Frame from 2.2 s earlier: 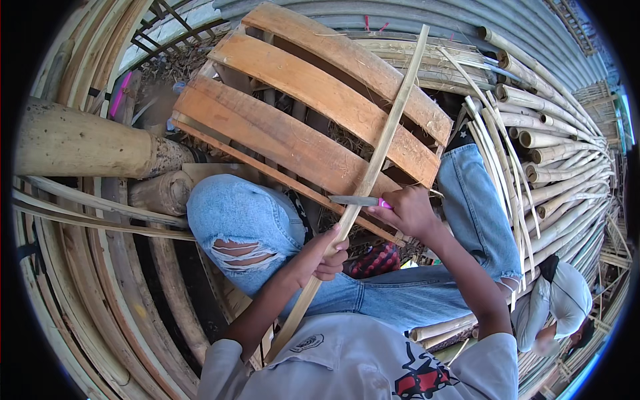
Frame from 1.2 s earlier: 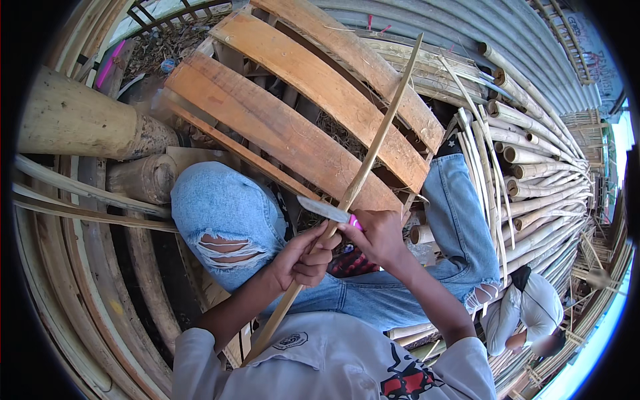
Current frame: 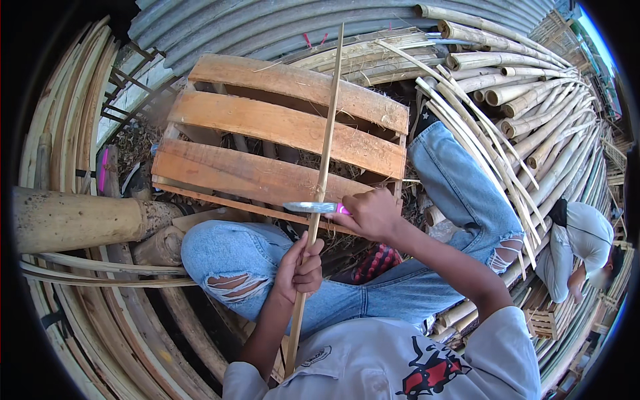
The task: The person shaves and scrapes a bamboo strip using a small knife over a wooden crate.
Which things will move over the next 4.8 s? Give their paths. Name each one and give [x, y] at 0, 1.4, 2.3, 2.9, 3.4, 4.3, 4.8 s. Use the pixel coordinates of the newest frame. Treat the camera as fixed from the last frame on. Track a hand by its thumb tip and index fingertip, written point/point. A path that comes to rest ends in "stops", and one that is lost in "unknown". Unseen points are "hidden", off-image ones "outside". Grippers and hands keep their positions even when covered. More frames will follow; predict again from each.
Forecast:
long flat bamboo strip: [319, 198] hidden [327, 190] [326, 190] [321, 189] [306, 186] [320, 187]
small knife with pink handle: [328, 208] [319, 235] [332, 201] [335, 207] [324, 206] [303, 202] [325, 197]
right hand: [329, 228]/[355, 216] [321, 246]/[346, 233] [331, 212]/[355, 212] [336, 216]/[359, 213] [326, 209]/[349, 212] [307, 205]/[331, 204] [324, 209]/[350, 203]

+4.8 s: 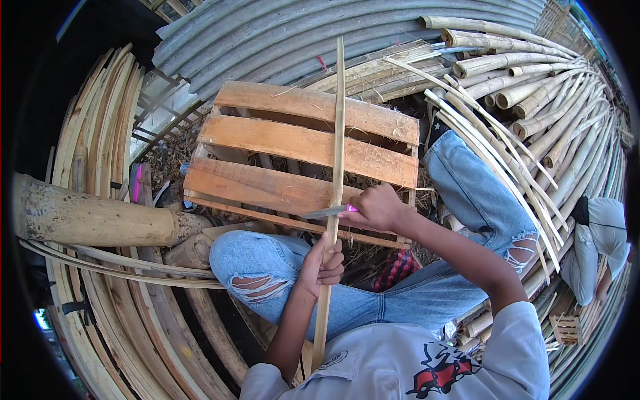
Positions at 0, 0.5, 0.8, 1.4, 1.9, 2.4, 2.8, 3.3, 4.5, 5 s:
long flat bamboo strip: [336, 200] [339, 205] [340, 205] [333, 202] [347, 198] [342, 200] [347, 200] [347, 201] [352, 197] [352, 197]
small knife with pink handle: [341, 209] [346, 211] [383, 139] [372, 196] [356, 206] [397, 151] [365, 185] [363, 192] [373, 180] [371, 184]
left hand: [324, 235]/[327, 255] [329, 235]/[333, 258] [328, 239]/[331, 261] [319, 217]/[322, 239] [329, 225]/[328, 245] [323, 228]/[321, 249] [328, 224]/[331, 248] [329, 223]/[334, 247] [336, 227]/[338, 250] [340, 229]/[340, 251]
right hand: [340, 220]/[365, 214] [345, 222]/[370, 218] [380, 146]/[402, 159] [374, 203]/[387, 204] [355, 215]/[368, 219] [393, 158]/[406, 174] [363, 205]/[369, 198] [361, 203]/[362, 199] [366, 191]/[364, 186] [360, 197]/[359, 194]

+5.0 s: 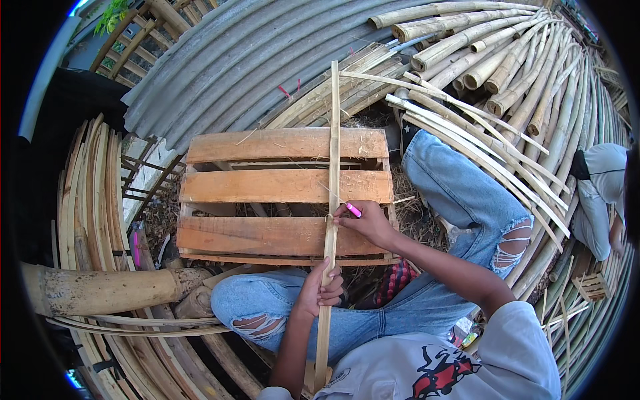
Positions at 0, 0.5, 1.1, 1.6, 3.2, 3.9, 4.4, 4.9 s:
long flat bamboo strip: [331, 224] [332, 224] [338, 224] [338, 222] [336, 205] [335, 212] [324, 216] [324, 216]
small knife with pink handle: [348, 206] [350, 194] [402, 142] [411, 141] [361, 184] [361, 185] [349, 197] [349, 200]
right hand: [340, 222]/[338, 218] [342, 208]/[341, 211] [383, 155]/[385, 157] [392, 152]/[389, 153] [357, 184]/[365, 200] [357, 186]/[369, 204] [346, 205]/[359, 217] [346, 207]/[359, 219]

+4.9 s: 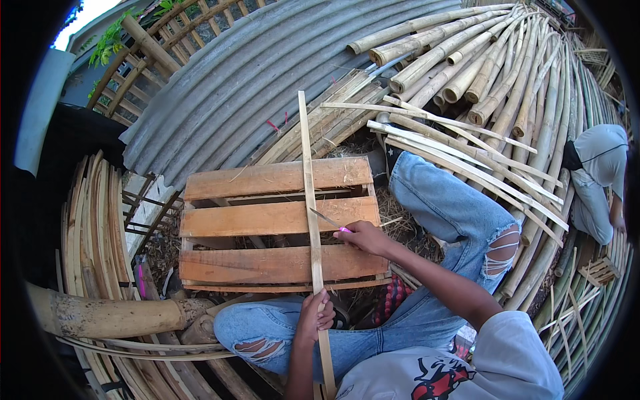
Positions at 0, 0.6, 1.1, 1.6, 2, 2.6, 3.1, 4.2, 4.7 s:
long flat bamboo strip: [315, 245] [321, 247] [282, 235] [251, 214] [264, 205] [269, 199] [263, 197] [273, 199] [277, 198]
small knife with pink handle: [338, 227] [335, 216] [297, 219] [278, 154] [273, 192] [275, 169] [264, 209] [278, 214] [306, 175]
left hand: [323, 289]/[325, 303] [330, 307]/[330, 320] [275, 238]/[285, 235] [267, 220]/[268, 208] [270, 219]/[279, 223] [279, 232]/[281, 241] [272, 232]/[273, 241] [283, 234]/[283, 244] [282, 231]/[282, 242]
right hand: [335, 235]/[350, 244] [320, 231]/[332, 233] [284, 226]/[301, 235] [276, 173]/[304, 169] [271, 202]/[302, 192] [274, 178]/[305, 169] [264, 204]/[297, 190] [280, 205]/[311, 195] [303, 183]/[333, 177]

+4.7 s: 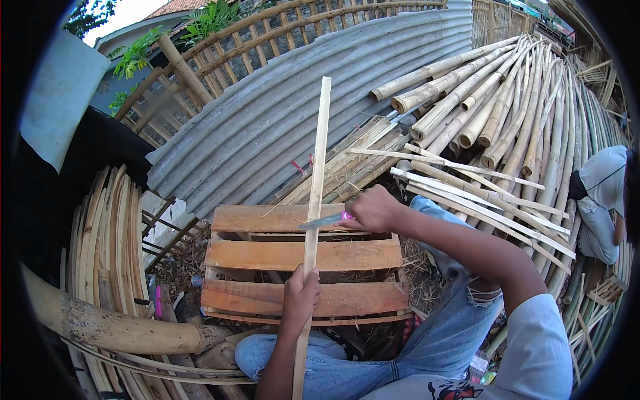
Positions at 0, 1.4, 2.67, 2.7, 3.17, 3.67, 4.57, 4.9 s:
small knife with pink handle: [338, 218] [306, 255] [333, 214] [328, 233] [329, 224] [326, 233] [319, 207] [329, 182]
left hand: [314, 269]/[313, 279] [310, 272]/[310, 276] [323, 277]/[319, 283] [322, 278]/[318, 284] [324, 277]/[321, 281] [327, 278]/[322, 285] [311, 273]/[308, 280] [316, 274]/[312, 282]
right hand: [336, 226]/[362, 221] [321, 250]/[334, 248] [345, 215]/[357, 216] [342, 226]/[354, 226] [342, 231]/[355, 230] [342, 228]/[351, 229] [328, 226]/[337, 226] [338, 194]/[344, 195]

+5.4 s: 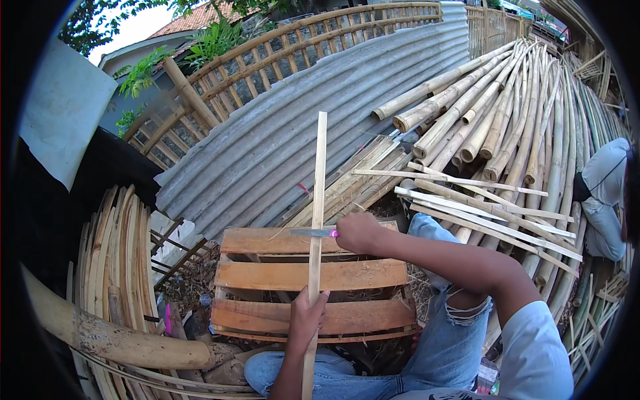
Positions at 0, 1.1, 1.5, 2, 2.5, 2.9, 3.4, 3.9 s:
long flat bamboo strip: [315, 255] [321, 268] [333, 266] [338, 284] [356, 320] [362, 328] [362, 334] [360, 339]
small knife with pink handle: [326, 233] [337, 276] [349, 218] [355, 213] [365, 241] [376, 238] [375, 239] [374, 242]
left hand: [328, 292]/[325, 298] [334, 294]/[328, 300] [342, 299]/[335, 303] [340, 314]/[340, 324] [357, 363]/[359, 373] [362, 380]/[364, 389] outside outside
right hand: [345, 232]/[351, 231] [351, 272]/[360, 268] [362, 225]/[369, 225] [367, 217]/[374, 217] [373, 245]/[381, 245] [382, 240]/[391, 240] [383, 240]/[392, 239] [381, 248]/[390, 248]

